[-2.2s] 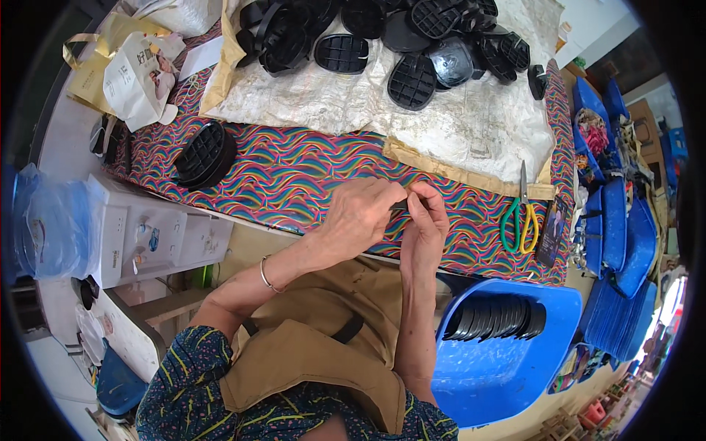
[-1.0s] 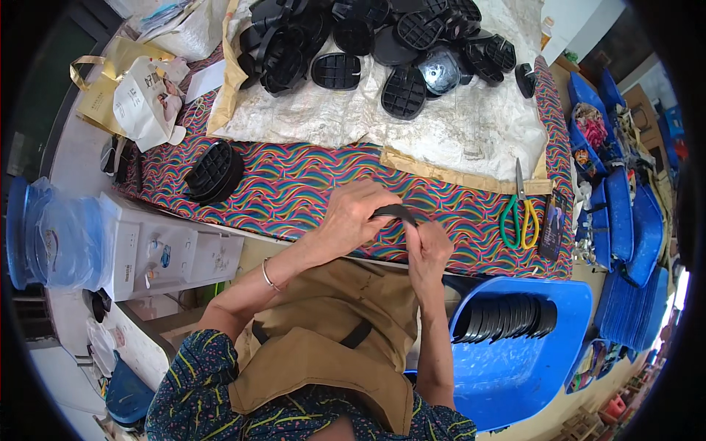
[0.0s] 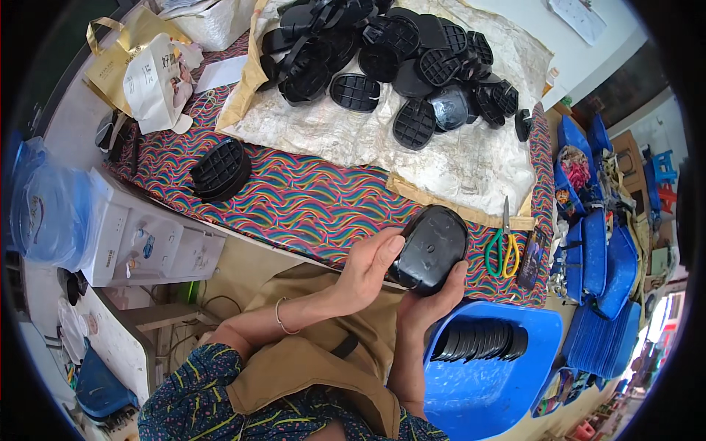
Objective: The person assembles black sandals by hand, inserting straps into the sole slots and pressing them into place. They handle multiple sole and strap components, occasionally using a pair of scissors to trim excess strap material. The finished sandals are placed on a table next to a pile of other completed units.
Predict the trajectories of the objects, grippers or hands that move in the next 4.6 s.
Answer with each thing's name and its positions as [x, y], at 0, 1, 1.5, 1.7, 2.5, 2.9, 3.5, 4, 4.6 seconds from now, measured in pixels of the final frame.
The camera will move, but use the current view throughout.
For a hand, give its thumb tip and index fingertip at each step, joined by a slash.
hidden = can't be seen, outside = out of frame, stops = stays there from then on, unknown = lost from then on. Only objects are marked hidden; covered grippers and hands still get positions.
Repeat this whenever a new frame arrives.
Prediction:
black oval heel sole piece: [428, 250] [411, 256] [400, 263] [389, 263] [371, 262] [382, 233] [380, 224] [371, 219] [248, 134]
left hand: [399, 240]/[408, 236] [397, 227]/[409, 229] [388, 232]/[393, 246] [387, 235]/[392, 241] [383, 228]/[395, 226] [369, 183]/[396, 191] [347, 178]/[380, 182] [340, 172]/[374, 171] [272, 163]/[252, 101]
right hand: [466, 269]/[449, 247] [450, 266]/[431, 253] [439, 254]/[420, 246] [426, 255]/[409, 249] [408, 243]/[381, 241] [423, 254]/[402, 240] [381, 245]/[410, 215] [412, 251]/[404, 248] [381, 262]/[382, 273]

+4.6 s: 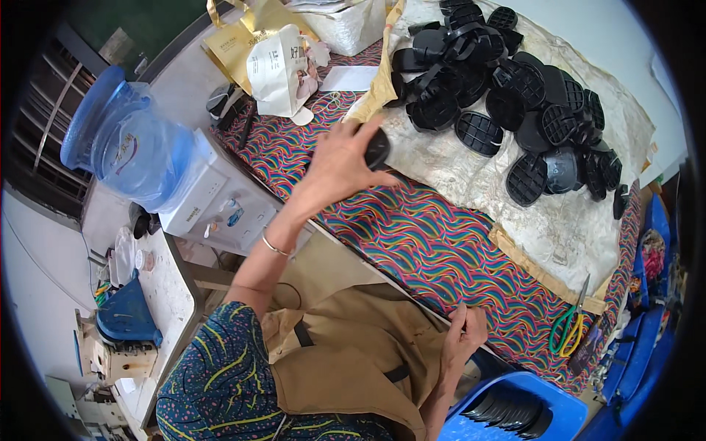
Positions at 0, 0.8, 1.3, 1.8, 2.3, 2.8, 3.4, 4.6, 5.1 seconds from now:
black oval heel sole piece: [373, 149] [321, 153] [297, 145] stops
left hand: [388, 183]/[380, 117] [331, 178]/[323, 126] [332, 157]/[317, 110] [420, 237]/[429, 222] [481, 333]/[502, 322] [505, 342]/[536, 341] [535, 341]/[564, 350] [536, 337]/[565, 345] [535, 344]/[566, 344]
right hand: [459, 307]/[455, 318] [459, 303]/[457, 315] [460, 300]/[457, 314] [449, 319]/[450, 329] [381, 407]/[380, 406] [376, 384]/[380, 383] [379, 390]/[378, 389] outside outside

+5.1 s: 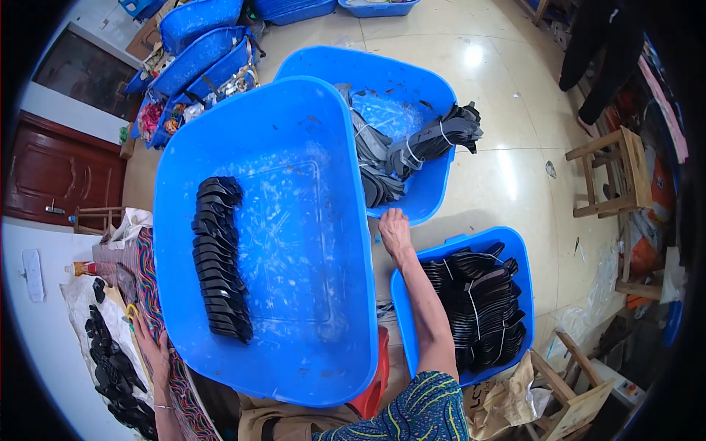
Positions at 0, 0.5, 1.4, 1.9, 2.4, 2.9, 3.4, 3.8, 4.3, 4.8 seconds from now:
tied bundle of gray strips: [430, 142] [413, 139] [415, 171] [412, 182] [434, 226] [457, 218] [59, 323] [117, 407] outside outside
blue plastic tub: [381, 127] [372, 112] [372, 112] [372, 112] [372, 112] [372, 112] hidden hidden hidden hidden
left hand: [163, 333]/[139, 314] [162, 335]/[140, 315] [162, 335]/[139, 317] [163, 333]/[140, 316] [169, 333]/[142, 312] [173, 333]/[143, 312] [155, 340]/[132, 330] [148, 431]/[139, 424] outside outside/[175, 433]
right hand: [386, 223]/[387, 219] [449, 139]/[454, 116] [450, 204]/[460, 195] [446, 195]/[480, 179] [441, 202]/[442, 210] [462, 190]/[463, 169] [215, 333]/[297, 227] [151, 388]/[155, 355] [183, 438]/[167, 411] outside

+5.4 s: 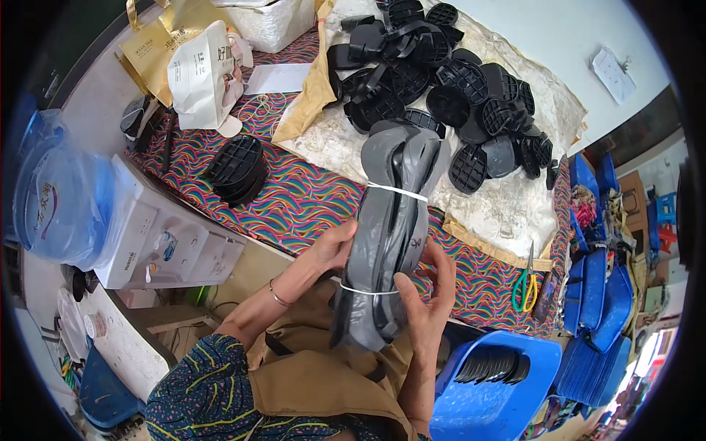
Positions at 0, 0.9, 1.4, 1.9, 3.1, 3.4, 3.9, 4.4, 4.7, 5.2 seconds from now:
tied bundle of gray strips: [385, 235] [404, 243] [400, 249] [397, 255] [382, 270] [389, 272] [397, 270] [392, 257] [397, 286] [237, 211]
small stack of gray strips: hidden hidden hidden hidden [396, 300] [404, 305] [403, 299] [407, 335] [473, 320] [509, 360]
left hand: [351, 225]/[384, 218] [409, 248]/[401, 204] [413, 260]/[385, 197] [410, 264]/[380, 193] [406, 251]/[391, 186] [407, 260]/[400, 193] [419, 239]/[407, 192] [419, 248]/[414, 200] [412, 292]/[422, 230] [238, 234]/[225, 137]
right hand: [395, 279]/[429, 245] [423, 262]/[426, 240] [415, 265]/[418, 245] [421, 257]/[420, 242] [381, 331]/[407, 306] [390, 335]/[412, 315] [386, 319]/[397, 307] [413, 350]/[412, 342] [531, 303]/[515, 308] [538, 336]/[530, 336]

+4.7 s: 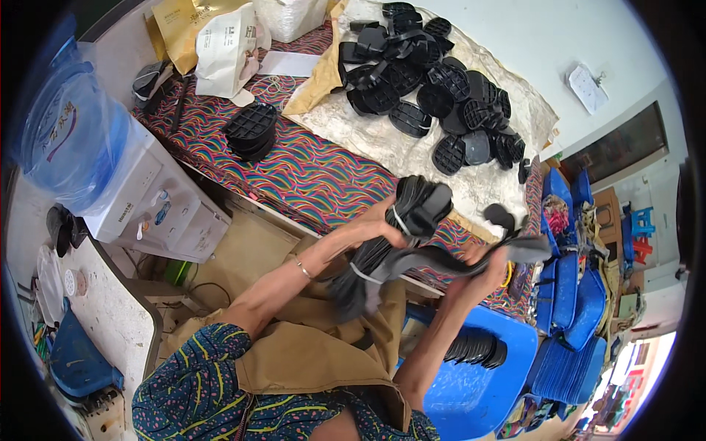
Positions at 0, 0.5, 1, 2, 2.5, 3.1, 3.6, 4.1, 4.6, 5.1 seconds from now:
tied bundle of gray strips: [386, 243] [267, 142] [209, 83] [218, 96] stops
small stack of gray strips: [458, 263] [494, 306] [455, 276] [438, 248] [431, 224] [371, 189] [336, 173] [319, 170] stops
single gray strip: hidden hidden hidden hidden hidden hidden [383, 211] [387, 198] [369, 208] [369, 212]
left hand: [400, 247]/[407, 198] [271, 154]/[261, 87] [213, 93]/[215, 33] [231, 101]/[248, 75] [320, 158]/[322, 142] [372, 168]/[389, 169] [346, 140]/[354, 143] [360, 152]/[353, 139] [376, 189]/[382, 185] [374, 191]/[379, 185]
right hand: [508, 250]/[494, 256] [518, 284]/[510, 285] [463, 265]/[462, 262] [432, 242]/[437, 235] [421, 232]/[438, 212] [371, 224]/[392, 202] [384, 224]/[387, 214] [387, 214]/[390, 200] [427, 135]/[431, 136] [456, 160]/[465, 158]

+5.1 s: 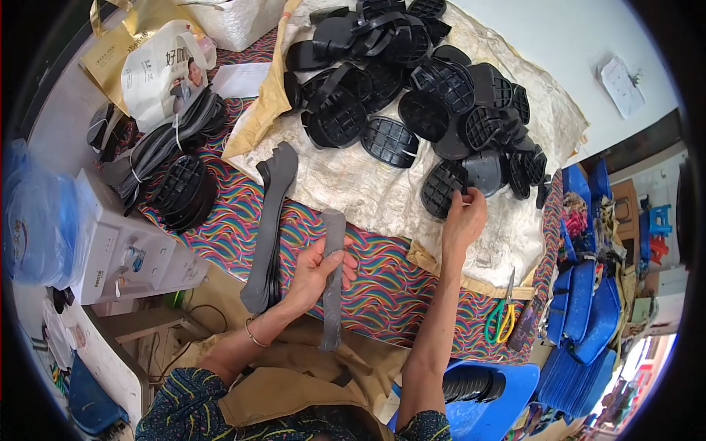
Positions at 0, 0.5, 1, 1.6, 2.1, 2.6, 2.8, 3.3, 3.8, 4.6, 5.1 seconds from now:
single gray strip: [333, 279] [334, 280] [347, 284] [364, 307] [359, 313] [340, 317] [331, 320] [297, 349] [271, 332] [271, 329] [269, 291]
green and yellow scissors: [503, 312] [503, 312] [503, 312] [506, 300] [483, 336] [382, 352] [374, 352] [392, 346] [459, 296] [424, 326] [424, 326]
left hand: [340, 252]/[349, 241] [341, 252]/[350, 239] [358, 267]/[372, 271] [379, 296]/[389, 300] [374, 299]/[386, 298] [350, 316]/[366, 299] [337, 320]/[358, 295] [297, 350]/[314, 350] [275, 325]/[294, 304] [275, 304]/[299, 289] [239, 238]/[257, 246]
right hand: [458, 192]/[471, 188] [453, 197]/[467, 194] [478, 289]/[488, 281] [499, 317]/[519, 300] [463, 350]/[490, 323] [363, 361]/[408, 339] [360, 360]/[400, 339] [397, 339]/[408, 317] [459, 293]/[477, 287] [297, 313]/[296, 309] [326, 368]/[328, 366]

